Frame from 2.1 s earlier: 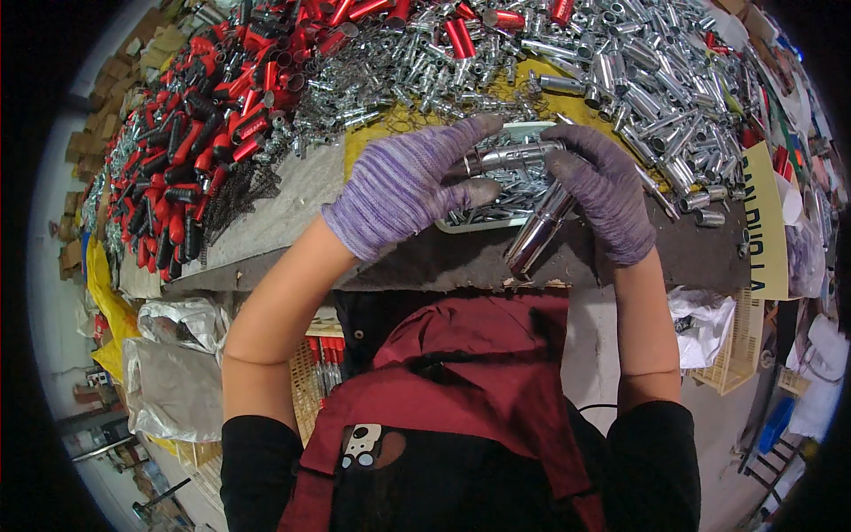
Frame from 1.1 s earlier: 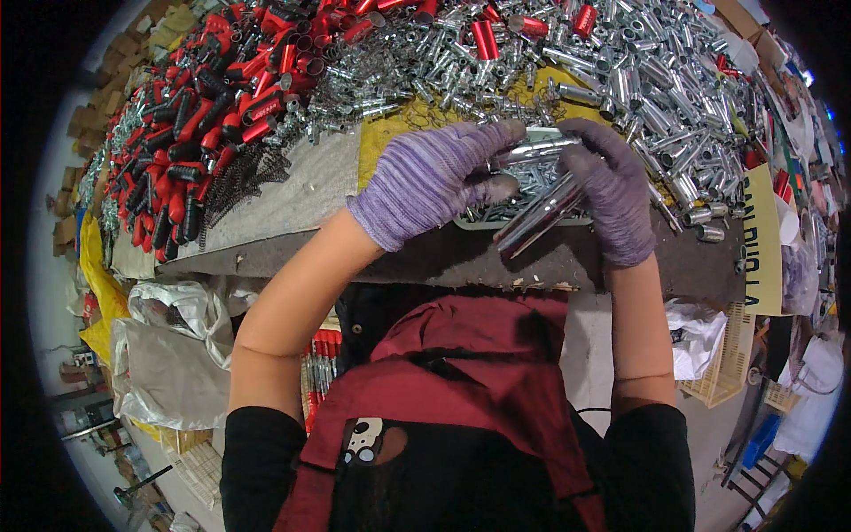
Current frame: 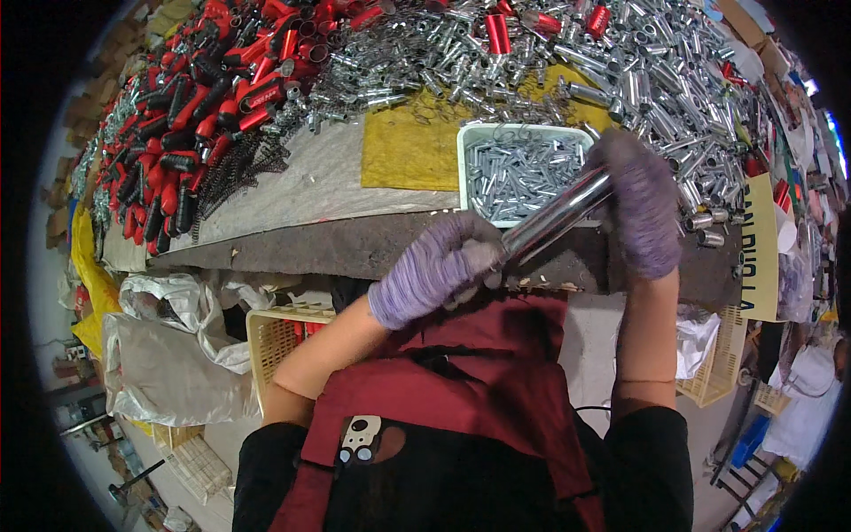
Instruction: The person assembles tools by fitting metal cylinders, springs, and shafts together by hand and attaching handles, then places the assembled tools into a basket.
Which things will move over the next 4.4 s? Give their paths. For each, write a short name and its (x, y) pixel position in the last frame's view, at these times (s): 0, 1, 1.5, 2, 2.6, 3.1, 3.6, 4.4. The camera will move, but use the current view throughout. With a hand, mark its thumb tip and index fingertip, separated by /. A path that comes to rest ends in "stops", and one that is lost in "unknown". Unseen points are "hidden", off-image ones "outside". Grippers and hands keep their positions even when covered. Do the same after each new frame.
slotted chrome tube: (556, 217) (458, 248) (453, 256) (455, 258) (450, 281) (453, 283) (453, 309) (413, 290)
left hand: (495, 248)/(496, 246) (444, 284)/(462, 279) (457, 287)/(471, 279) (452, 308)/(459, 270) (448, 309)/(456, 288) (459, 318)/(466, 298) (446, 342)/(455, 292) (405, 311)/(416, 298)
right hand: (627, 138)/(611, 150) (514, 194)/(516, 179) (480, 270)/(477, 253) (471, 286)/(468, 270) (454, 289)/(465, 288) (468, 301)/(461, 284) (452, 322)/(462, 291) (513, 57)/(509, 32)

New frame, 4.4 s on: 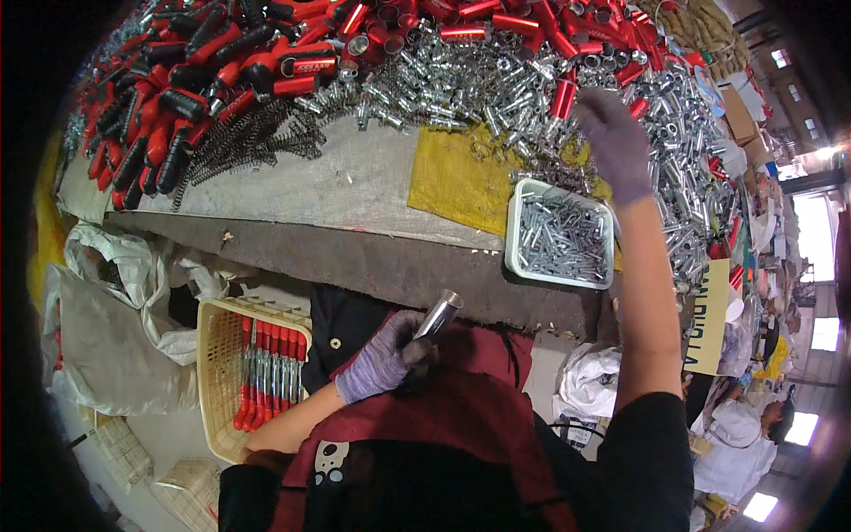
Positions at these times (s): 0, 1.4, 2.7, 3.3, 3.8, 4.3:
slotted chrome tube: (436, 319) (305, 268) (297, 198) (350, 204) (458, 249) (454, 271)
red metal sleeve: hidden (329, 231) (317, 156) (393, 177) (507, 253) (503, 270)
red and black pistol-grip handle: hidden hidden hidden (555, 57) (596, 267) (591, 271)
left hand: (431, 340)/(433, 327) (330, 270)/(325, 228) (319, 206)/(311, 172) (375, 226)/(373, 169) (480, 286)/(486, 229) (475, 292)/(471, 246)
right hand: (580, 130)/(583, 106) (395, 120)/(391, 105) (262, 61)/(265, 40) (549, 101)/(538, 15) (592, 296)/(585, 247) (578, 301)/(580, 259)

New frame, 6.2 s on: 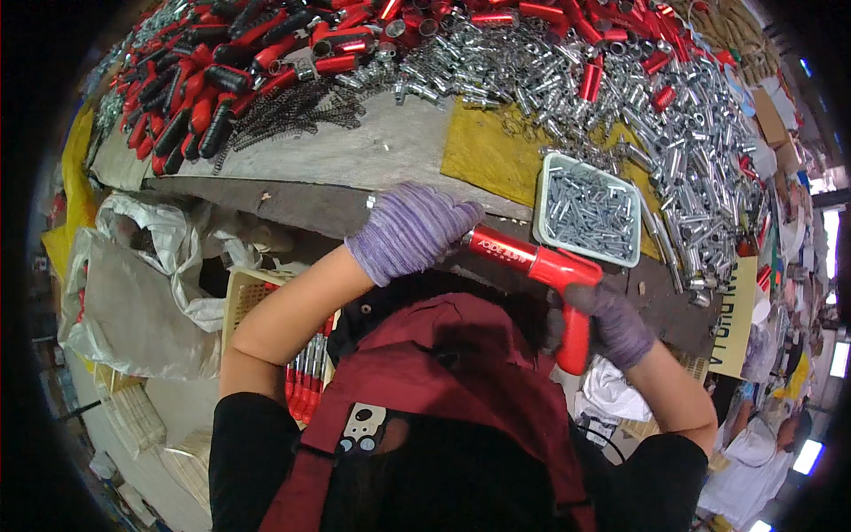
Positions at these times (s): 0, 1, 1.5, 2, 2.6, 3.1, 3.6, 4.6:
steel inner shaft assembly: hidden hidden (387, 216) (472, 271) (489, 274) hidden hidden hidden
slotted chrome tube: (460, 237) (302, 235) (374, 235) hidden hidden hidden hidden hidden
red and black pistol-grip handle: (572, 283) (317, 310) hidden hidden hidden hidden (381, 301) (405, 307)
chrome end cylinder: hidden hidden hidden hidden hidden (560, 266) (562, 278) (549, 293)
left hand: (447, 245)/(466, 211) (309, 247)/(338, 209) (396, 240)/(402, 217) (483, 297)/(489, 263) (505, 302)/(501, 281) (545, 303)/(546, 267) (539, 315)/(549, 269) (531, 323)/(533, 284)
right hand: (563, 308)/(550, 296) (437, 90)/(438, 87) (428, 96)/(431, 86) (546, 265)/(536, 238) (710, 197)/(708, 194) (625, 268)/(624, 241) (602, 278)/(592, 252) (542, 314)/(555, 267)

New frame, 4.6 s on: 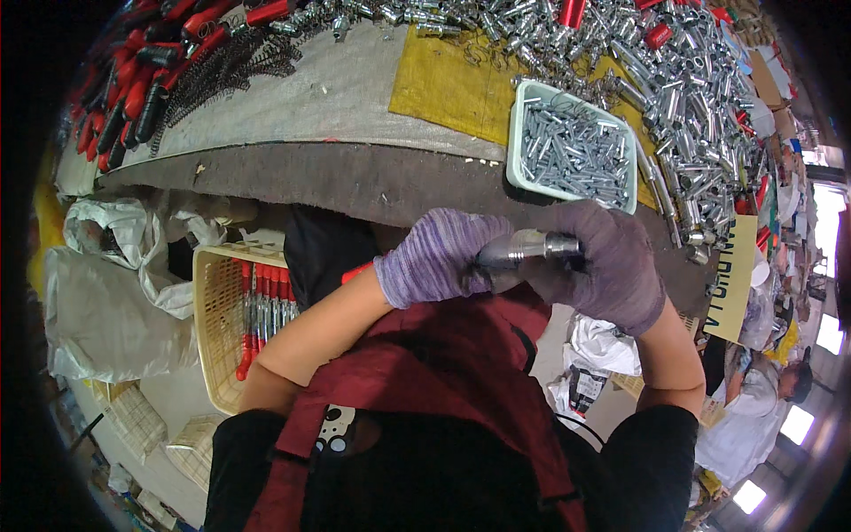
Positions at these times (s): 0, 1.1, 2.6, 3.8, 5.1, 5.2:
slotted chrome tube: hidden (458, 283) hidden (276, 282) hidden hidden
red and black pistol-grip handle: (356, 274) (484, 308) hidden (383, 324) (329, 273) (302, 285)
chrome end cylinder: (529, 249) (444, 270) hidden (236, 280) hidden hidden
dark heavy hammer: hidden hidden (443, 237) (200, 257) hidden hidden
left hand: (509, 283)/(509, 236) (469, 286)/(477, 289) (501, 285)/(505, 270) (208, 270)/(206, 253) (332, 298)/(335, 297) (304, 301)/(304, 295)
right hand: (520, 278)/(535, 217) (481, 322)/(480, 295) (471, 309)/(473, 288) (368, 300)/(363, 295) (404, 298)/(406, 279) (462, 273)/(463, 252)

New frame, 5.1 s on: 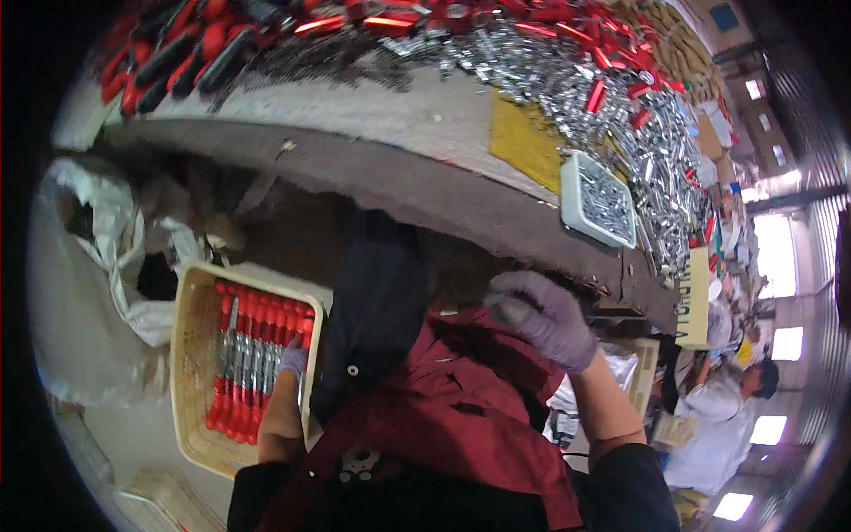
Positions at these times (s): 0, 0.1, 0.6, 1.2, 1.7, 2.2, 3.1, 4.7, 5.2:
red and black pistol-grip handle: (306, 327) (279, 338) hidden hidden hidden hidden hidden hidden hidden
steel piston shaft: hidden hidden hidden (651, 205) (649, 265) hidden hidden (587, 232) (475, 127)
short steel barrel cylinder: hidden hidden hidden hidden (646, 181) (626, 233) (543, 184) hidden hidden
left hand: (310, 354)/(312, 353) (282, 356)/(281, 350) (430, 240)/(425, 223) (621, 177)/(617, 163) (650, 193)/(640, 177) (627, 246)/(629, 215) (516, 210)/(516, 179) (593, 253)/(579, 255) (477, 146)/(467, 131)
right hand: (507, 303)/(497, 291) (549, 280)/(540, 267) (614, 157)/(616, 156) (656, 214)/(644, 197) (663, 259)/(637, 264) (629, 229)/(602, 239) (585, 169)/(580, 157) (648, 199)/(654, 179) (523, 77)/(513, 66)

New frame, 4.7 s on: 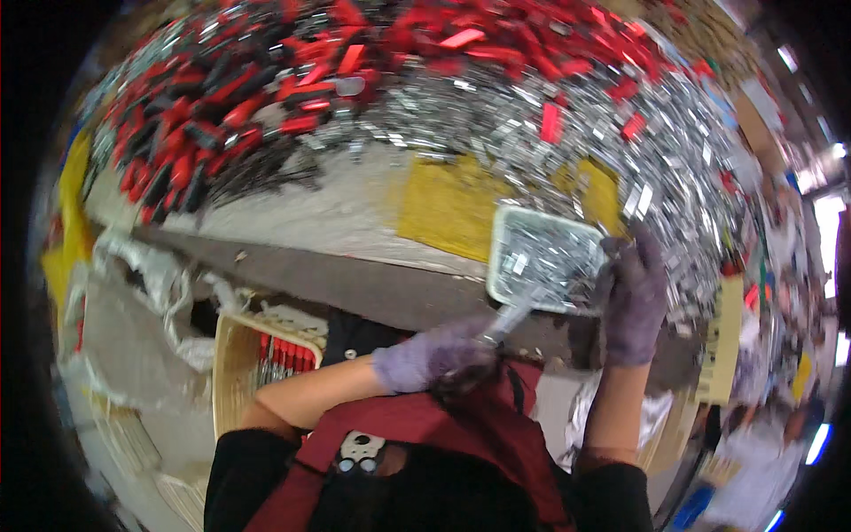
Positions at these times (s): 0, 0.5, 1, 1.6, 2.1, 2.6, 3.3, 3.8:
steel piston shaft: (508, 319) (367, 224) (322, 210) (322, 220) (313, 201) (350, 204) hidden hidden
thin wire coil spring: hidden (377, 210) (330, 197) (331, 208) (318, 192) (349, 207) hidden hidden
slotted chrome tube: hidden hidden hidden hidden (328, 44) (372, 243) (469, 282) (482, 320)
left hand: (492, 352)/(506, 341) (357, 249)/(371, 223) (314, 240)/(318, 210) (310, 251)/(313, 217) (301, 233)/(310, 212) (339, 233)/(355, 215) (408, 305)/(438, 316) (470, 349)/(483, 322)
right hand: (620, 266)/(625, 240) (390, 165)/(391, 148) (351, 51)/(352, 51) (336, 30)/(344, 25) (341, 25)/(352, 27) (367, 251)/(387, 235) (518, 235)/(515, 199) (508, 275)/(504, 272)

